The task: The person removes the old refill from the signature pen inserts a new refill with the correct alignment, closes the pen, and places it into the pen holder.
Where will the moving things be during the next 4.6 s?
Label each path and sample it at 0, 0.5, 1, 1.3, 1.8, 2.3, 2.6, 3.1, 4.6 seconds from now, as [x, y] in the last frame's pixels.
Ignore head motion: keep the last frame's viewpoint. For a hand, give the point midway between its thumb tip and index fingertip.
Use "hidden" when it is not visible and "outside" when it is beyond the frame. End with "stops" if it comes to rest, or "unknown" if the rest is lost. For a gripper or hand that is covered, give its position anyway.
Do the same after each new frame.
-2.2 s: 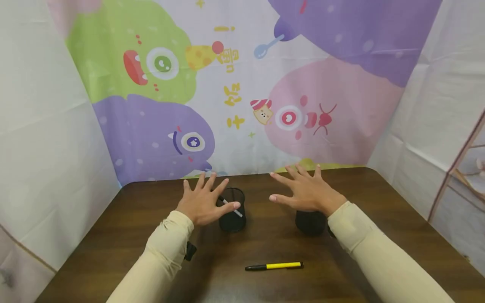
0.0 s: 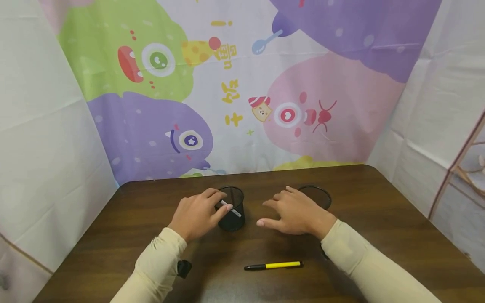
left hand: [227, 199] [234, 206] [239, 210] [244, 216] [251, 223] [258, 227] [259, 226] [262, 223] [256, 223]
right hand: [258, 211] [257, 221] [260, 226] [262, 228] [263, 229] [266, 233] [265, 235] [265, 243] [275, 259]

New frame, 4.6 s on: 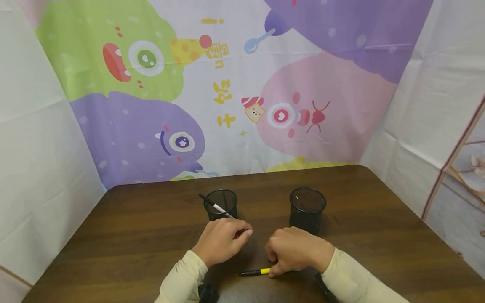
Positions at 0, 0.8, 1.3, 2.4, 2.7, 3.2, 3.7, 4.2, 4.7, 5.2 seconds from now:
yellow and black pen: [267, 271] [266, 268] [267, 264] [267, 249] [267, 246] [266, 242] [264, 237] [262, 233] stops
right hand: [270, 264] [268, 262] [269, 258] [269, 246] [269, 244] [268, 241] [266, 235] [262, 232] stops

